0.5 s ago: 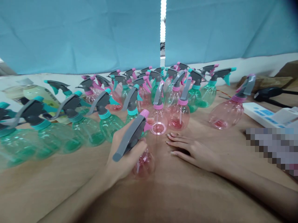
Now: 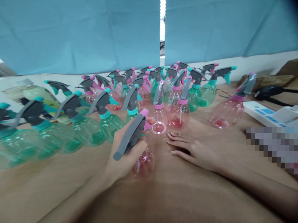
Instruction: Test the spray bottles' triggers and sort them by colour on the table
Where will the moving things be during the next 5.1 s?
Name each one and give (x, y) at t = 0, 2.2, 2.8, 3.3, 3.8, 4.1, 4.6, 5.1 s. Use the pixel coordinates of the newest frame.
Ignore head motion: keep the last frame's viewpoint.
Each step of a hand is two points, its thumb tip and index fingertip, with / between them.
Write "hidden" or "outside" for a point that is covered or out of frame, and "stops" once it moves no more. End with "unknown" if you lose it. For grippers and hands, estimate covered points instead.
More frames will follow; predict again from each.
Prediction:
left hand: (145, 141)/(152, 122) (144, 136)/(145, 135) (145, 136)/(146, 133) unknown

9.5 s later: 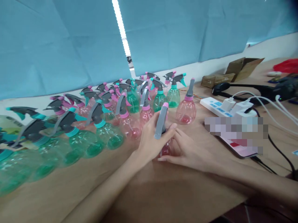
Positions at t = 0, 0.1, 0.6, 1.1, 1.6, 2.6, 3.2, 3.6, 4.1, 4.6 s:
pink spray bottle with grey trigger head: (164, 136) (166, 130) (170, 113) (167, 108) (167, 111) stops
pink spray bottle with grey trigger head: (187, 107) (187, 107) (187, 107) (187, 107) (187, 107) (163, 136) (96, 175) (98, 164) (99, 158) (96, 159)
left hand: (174, 127)/(169, 112) (175, 132)/(167, 114) (167, 161)/(166, 144) (168, 163)/(167, 146) (167, 160)/(166, 144) (160, 142)/(150, 121) (107, 153)/(109, 142) (109, 147)/(109, 144) (111, 148)/(109, 147) (109, 148)/(106, 150)
right hand: (163, 158)/(161, 132) (166, 151)/(166, 129) (169, 123)/(169, 108) (168, 117)/(170, 102) (188, 109)/(195, 101) unknown

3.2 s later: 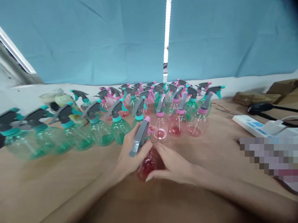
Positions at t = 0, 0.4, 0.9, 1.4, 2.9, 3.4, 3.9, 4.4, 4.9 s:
pink spray bottle with grey trigger head: (146, 154) (147, 145) (151, 140) stops
left hand: (150, 139)/(153, 130) (150, 135)/(151, 132) (152, 136)/(151, 135) (152, 135)/(149, 136) (154, 134)/(157, 126) (153, 134)/(157, 127) (152, 136)/(147, 138) (151, 137)/(150, 137) (152, 135)/(153, 135)
right hand: (146, 183)/(146, 148) (168, 167)/(162, 150) (169, 164)/(163, 148) (171, 162)/(164, 147) (170, 158)/(164, 147) unknown

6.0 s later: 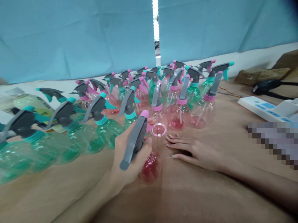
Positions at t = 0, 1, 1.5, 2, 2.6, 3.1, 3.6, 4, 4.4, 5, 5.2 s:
left hand: (149, 139)/(153, 129) (149, 142)/(154, 125) (146, 144)/(146, 146) (146, 145)/(153, 133) (146, 145)/(155, 125) (150, 144)/(157, 130) (149, 144)/(157, 125) (146, 146)/(155, 136) (146, 147)/(153, 144) (150, 142)/(151, 138) (150, 142)/(153, 130)

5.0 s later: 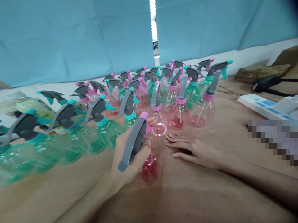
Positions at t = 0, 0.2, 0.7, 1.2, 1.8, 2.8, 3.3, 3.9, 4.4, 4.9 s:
pink spray bottle with grey trigger head: (146, 151) (146, 151) (146, 151) (146, 151) (146, 151) (149, 158) (158, 158) (236, 141) (238, 102) (227, 99)
left hand: (150, 142)/(151, 137) (150, 142)/(153, 130) (150, 141)/(153, 124) (149, 140)/(153, 126) (149, 142)/(155, 127) (151, 143)/(155, 140) (166, 137)/(163, 133) (232, 157)/(220, 123) (196, 145)/(201, 139) (205, 136)/(212, 129)

